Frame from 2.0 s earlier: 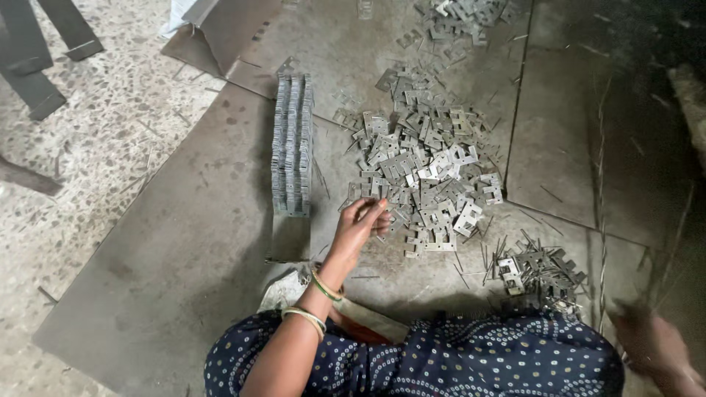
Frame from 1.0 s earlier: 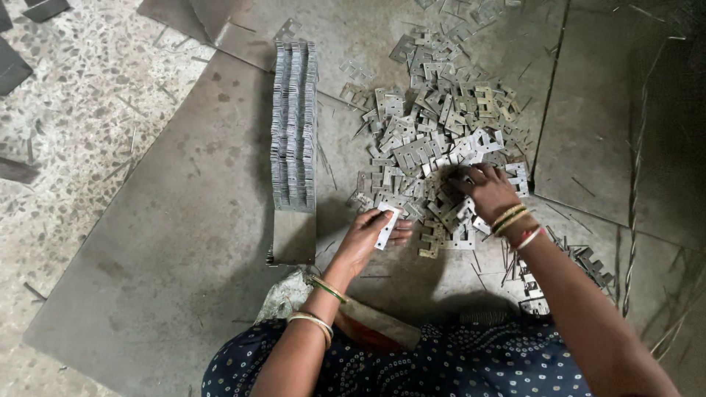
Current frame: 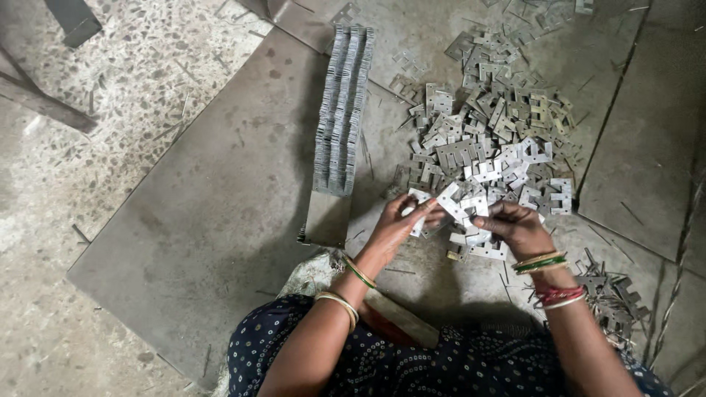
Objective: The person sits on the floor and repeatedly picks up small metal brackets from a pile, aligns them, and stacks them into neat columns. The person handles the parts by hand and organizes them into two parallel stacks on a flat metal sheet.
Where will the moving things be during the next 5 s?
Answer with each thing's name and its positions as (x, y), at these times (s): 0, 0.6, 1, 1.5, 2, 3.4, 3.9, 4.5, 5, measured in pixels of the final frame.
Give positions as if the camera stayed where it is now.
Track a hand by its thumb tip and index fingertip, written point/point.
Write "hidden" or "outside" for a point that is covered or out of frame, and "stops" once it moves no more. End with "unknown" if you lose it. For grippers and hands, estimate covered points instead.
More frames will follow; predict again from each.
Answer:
handful of E-shaped metal plates: (418, 213) (415, 214) (412, 212) (421, 213) (419, 215) (414, 218) (418, 226) (426, 240) (422, 236)
few shiny E-shaped metal plates: (469, 212) (455, 239) (457, 235) (457, 236) (451, 233) (448, 219) (452, 225) hidden hidden
left hand: (431, 209)/(425, 202) (423, 206)/(424, 204) (415, 201)/(414, 196) (421, 196)/(422, 184) (427, 209)/(431, 189) (426, 221)/(417, 205) (424, 207)/(427, 211) (433, 227)/(429, 218) (431, 231)/(430, 216)
right hand: (478, 223)/(484, 223) (460, 245)/(462, 230) (462, 241)/(469, 233) (463, 241)/(469, 233) (459, 243)/(460, 230) (462, 237)/(465, 229) (456, 238)/(460, 231) (518, 231)/(497, 220) (506, 244)/(502, 226)

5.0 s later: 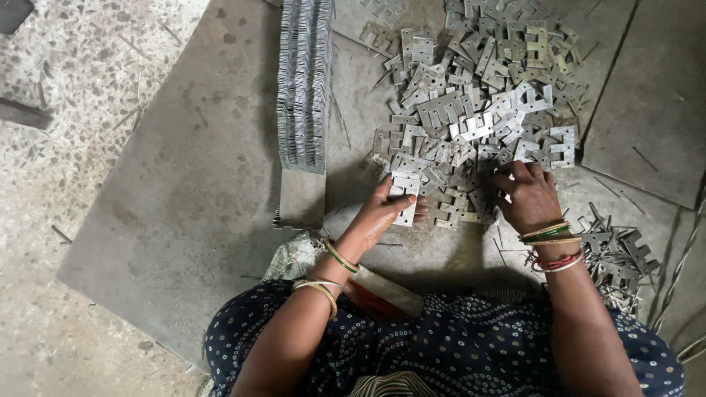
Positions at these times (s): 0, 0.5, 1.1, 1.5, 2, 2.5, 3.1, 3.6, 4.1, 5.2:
handful of E-shaped metal plates: (405, 203) (403, 200) (406, 214) (404, 214) (408, 211) (413, 211) (409, 209) (407, 206) (404, 190) (401, 169)
left hand: (413, 197)/(412, 181) (416, 196)/(397, 177) (419, 196)/(411, 178) (417, 200)/(409, 175) (424, 194)/(418, 179) (424, 197)/(405, 175) (422, 192)/(405, 173) (420, 193)/(404, 174) (416, 181)/(402, 166) (401, 144)/(398, 149)
right hand: (497, 202)/(491, 184) (478, 196)/(485, 187) (448, 204)/(480, 185) (448, 202)/(481, 182) (451, 201)/(468, 184) (473, 207)/(476, 191) (473, 211)/(473, 198) (485, 169)/(501, 163) (457, 179)/(455, 172) (434, 183)/(440, 185)

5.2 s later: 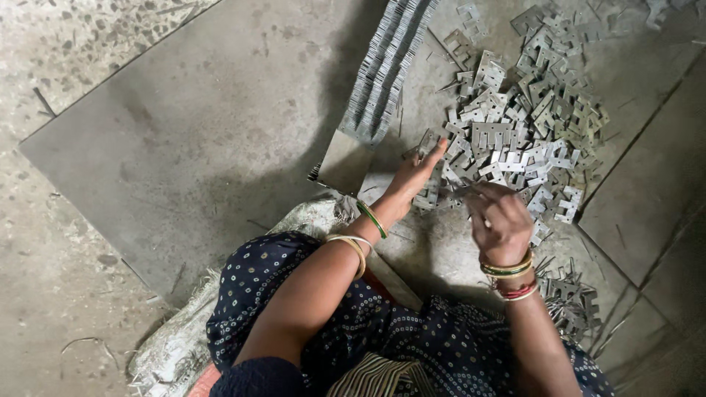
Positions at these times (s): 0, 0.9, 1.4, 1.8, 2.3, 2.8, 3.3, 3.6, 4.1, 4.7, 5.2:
handful of E-shaped metal plates: (428, 174) (429, 165) (422, 161) (423, 166) (413, 167) (417, 178) (413, 164) (410, 170) (411, 168) (410, 167) (418, 178)
left hand: (442, 152)/(428, 155) (439, 132)/(433, 143) (444, 143)/(431, 145) (443, 139)/(433, 146) (427, 141)/(419, 145) (417, 136)/(425, 148) (400, 122)/(426, 128) (408, 121)/(419, 151) (399, 121)/(420, 145) (402, 121)/(418, 149) (415, 129)/(418, 140)
right hand: (469, 196)/(475, 199) (477, 191)/(479, 179) (485, 171)/(488, 162) (450, 190)/(456, 181) (443, 196)/(453, 190) (457, 194)/(451, 188) (435, 178)/(445, 168) (452, 167)/(458, 160) (420, 163)/(423, 157) (430, 165)/(428, 164) (447, 188)/(469, 182)

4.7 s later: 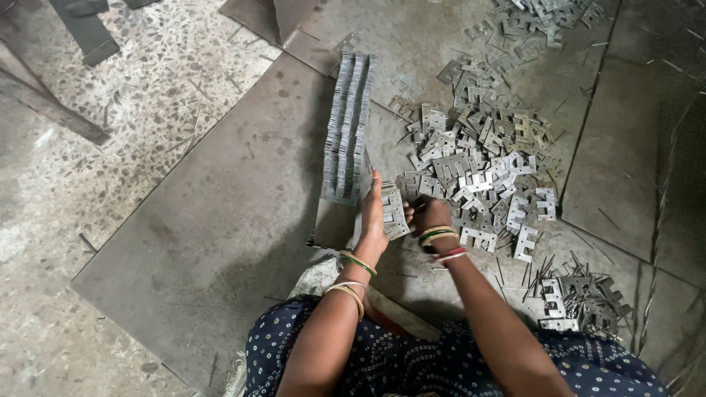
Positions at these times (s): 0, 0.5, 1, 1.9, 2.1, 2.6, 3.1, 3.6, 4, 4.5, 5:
handful of E-shaped metal plates: (393, 210) (404, 217) (399, 215) (404, 218) (404, 219) (403, 216) (401, 215) stops
left hand: (373, 175)/(395, 193) (386, 178)/(395, 186) (383, 176)/(406, 197) (410, 187)/(409, 195) (412, 190)/(410, 193) (402, 185)/(408, 196) (406, 189)/(405, 196) (409, 188)/(407, 192) (406, 186)/(405, 191) stops
right hand: (411, 204)/(409, 203) (434, 219)/(451, 209) (448, 212)/(446, 203) (451, 205)/(454, 196) (469, 205)/(474, 197) (469, 209)/(473, 197) (451, 200)/(453, 191) (459, 171)/(443, 148) (455, 186)/(457, 160) (434, 189)/(438, 180) (461, 181)/(451, 164)

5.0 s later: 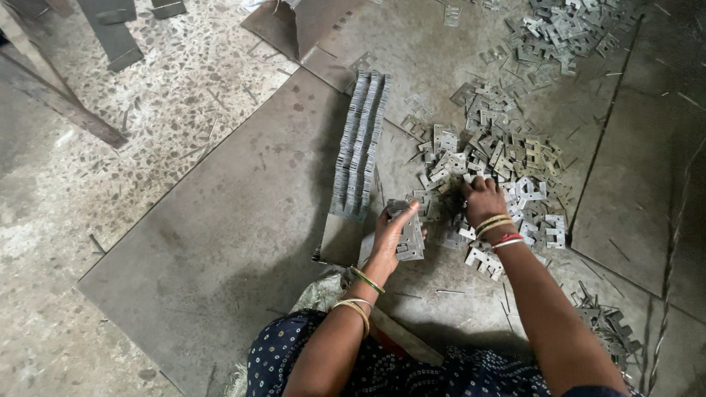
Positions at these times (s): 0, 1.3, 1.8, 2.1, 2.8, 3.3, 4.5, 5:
left hand: (414, 207)/(410, 208) (406, 198)/(411, 204) (414, 206)/(413, 206) (409, 200)/(399, 198) (409, 201)/(410, 203) (404, 197)/(410, 202) (416, 190)/(412, 193) (375, 173)/(383, 177)
right hand: (471, 203)/(461, 185) (441, 219)/(444, 203) (441, 219)/(447, 202) (444, 212)/(453, 210) (448, 228)/(455, 224) (451, 241)/(457, 222) (444, 209)/(447, 198) (397, 180)/(394, 173)

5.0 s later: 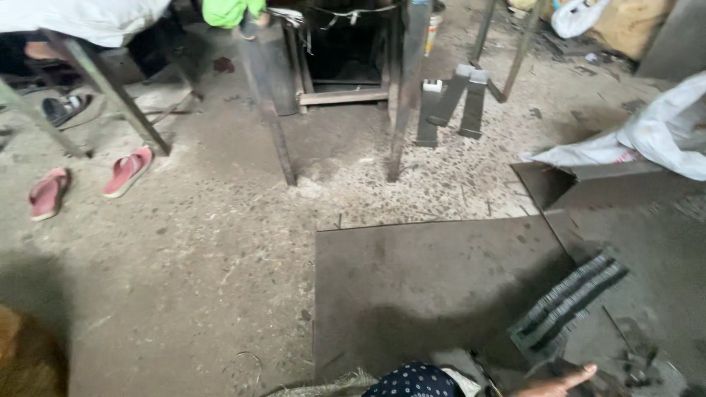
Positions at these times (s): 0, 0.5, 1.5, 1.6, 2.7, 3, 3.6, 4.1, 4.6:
handful of E-shaped metal plates: hidden hidden (522, 361) (514, 381) (503, 362) (511, 350) (510, 359) stops
left hand: (583, 350)/(575, 360) (552, 325)/(563, 343) (508, 373)/(533, 348) (500, 383)/(520, 373) (482, 366)/(493, 336) (489, 355)/(496, 308) (490, 367)/(516, 313) (502, 371)/(513, 312) (502, 364)/(513, 307)
right hand: (579, 375)/(579, 366) (595, 367)/(590, 356) outside outside/(554, 388) (503, 381)/(530, 365) (505, 369)/(560, 365) (489, 364)/(561, 361) (482, 355)/(560, 352) (490, 369)/(567, 368)

